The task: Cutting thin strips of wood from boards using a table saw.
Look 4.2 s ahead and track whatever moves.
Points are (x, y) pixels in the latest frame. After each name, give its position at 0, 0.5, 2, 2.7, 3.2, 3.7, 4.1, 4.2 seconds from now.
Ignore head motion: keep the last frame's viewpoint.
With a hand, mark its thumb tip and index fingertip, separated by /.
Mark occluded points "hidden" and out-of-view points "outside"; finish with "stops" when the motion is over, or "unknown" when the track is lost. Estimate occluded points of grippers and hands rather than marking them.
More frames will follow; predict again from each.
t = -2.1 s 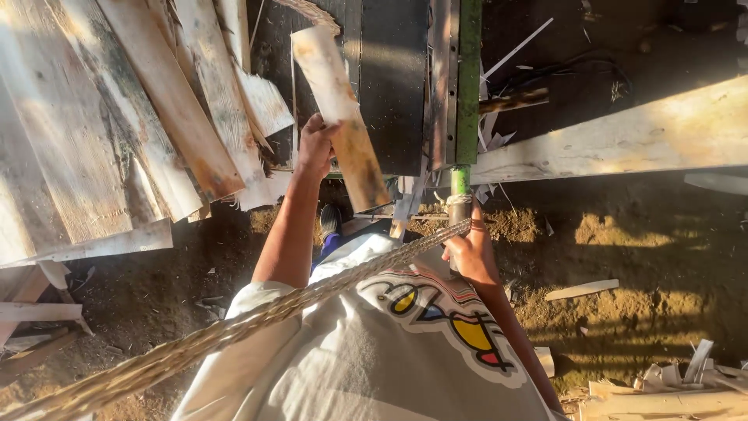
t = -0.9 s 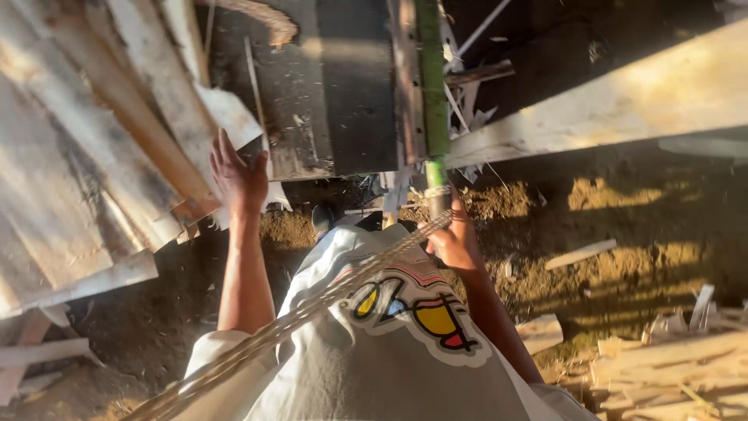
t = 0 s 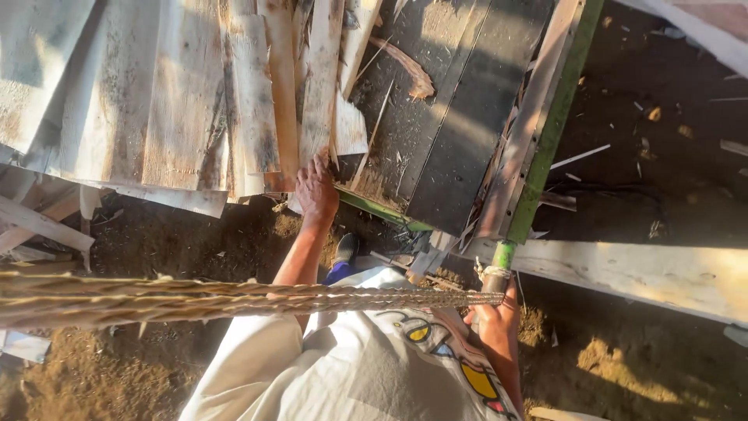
long narrow veneer strip: (321, 76) (336, 86) (399, 145) (352, 139) (343, 149) (343, 151) (315, 157) (329, 155)
green cutter blade lever with handle: (542, 140) (547, 138) (549, 166) (549, 166) (542, 179) (553, 177) (547, 184) (539, 192)
braided rope: (251, 301) (251, 301) (251, 301) (251, 301) (251, 301) (387, 339) (386, 341) (375, 340)
left hand: (323, 179)/(313, 153) (318, 177)/(320, 154) (378, 178)/(394, 183) (266, 215)/(265, 210) (358, 170)/(322, 137) (351, 165)/(338, 126) (304, 186)/(310, 133) (303, 175)/(322, 133)
right hand: (477, 295)/(487, 274) (481, 300)/(493, 276) (407, 241)/(406, 226) (483, 261)/(472, 248) (526, 290)/(501, 266) (492, 311)/(500, 284) (485, 322)/(498, 288) (480, 323)/(494, 288)

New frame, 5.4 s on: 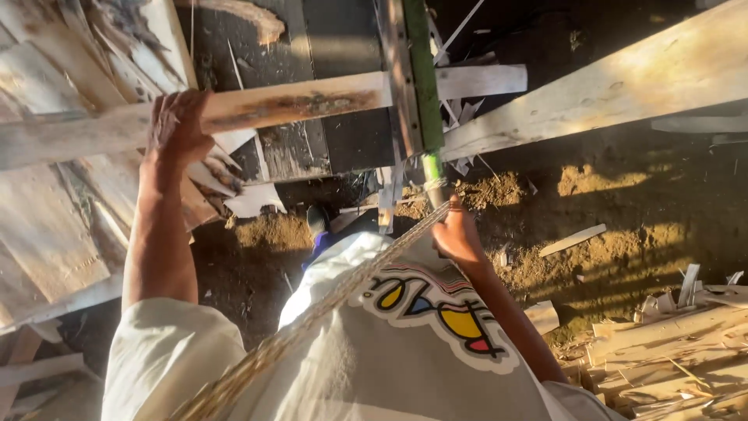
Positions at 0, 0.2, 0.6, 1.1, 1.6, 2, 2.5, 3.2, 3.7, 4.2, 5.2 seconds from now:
long narrow veneer strip: (222, 112) (217, 111) (214, 99) (228, 115) (197, 121) (284, 116) (305, 111) (325, 94) (259, 106) (275, 56) (286, 126)
green cutter blade lever with handle: (421, 94) (436, 90) (413, 90) (423, 94) (422, 92) (430, 94) (430, 91) (454, 82) (416, 87) (431, 56) (423, 77)
braided rope: (318, 310) (373, 312) (295, 308) (325, 315) (324, 308) (341, 320) (350, 324) (442, 317) (294, 336) (241, 348) (215, 338)
left hand: (193, 140)/(210, 94) (195, 133)/(208, 88) (195, 123)/(211, 78) (193, 131)/(206, 84) (204, 139)/(204, 94) (308, 132)/(300, 71) (283, 145)/(254, 94) (304, 130)/(283, 76) (289, 125)/(268, 79) (278, 62)/(274, 52) (307, 215)/(299, 193)
right hand: (436, 224)/(444, 203) (442, 218)/(449, 199) (427, 216)/(439, 187) (431, 218)/(441, 198) (428, 215)/(435, 198) (429, 220)/(438, 202) (431, 218)/(441, 194) (461, 222)/(475, 197) (431, 217)/(431, 197) (443, 217)/(445, 198) (431, 220)/(436, 210)

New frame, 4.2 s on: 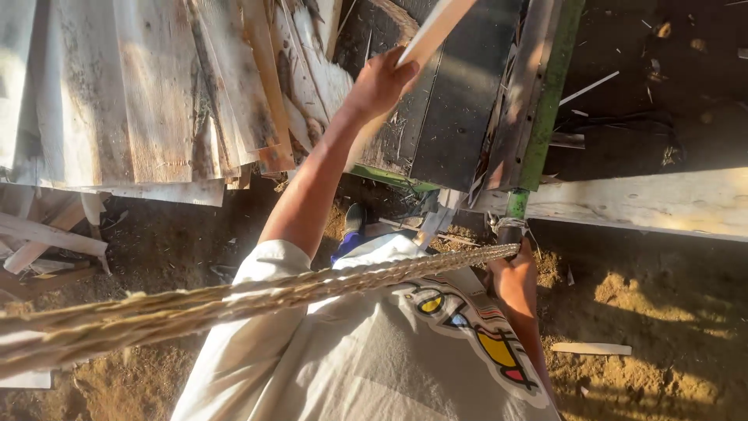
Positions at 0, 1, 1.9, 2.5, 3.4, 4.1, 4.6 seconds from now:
long narrow veneer strip: (409, 64) (391, 123) hidden hidden hidden hidden hidden
green cutter blade lever with handle: (542, 111) (539, 120) (532, 149) (553, 161) stops
braided rope: (269, 297) (266, 271) (316, 232) (340, 232) stops
short pale cut veneer strip: hidden hidden hidden hidden (532, 173) (532, 173) (521, 157)
left hand: (410, 69)/(409, 61) (374, 205)/(375, 184) (421, 245)/(429, 229) (456, 251)/(457, 243) (522, 224)/(526, 215) (508, 228)/(500, 210) (502, 221)/(495, 211)
right hand: (491, 259)/(499, 243) (488, 252)/(494, 246) (480, 247)/(482, 228) (512, 253)/(513, 243) (518, 232)/(516, 227) (475, 200)/(472, 198) (478, 176)/(474, 174)

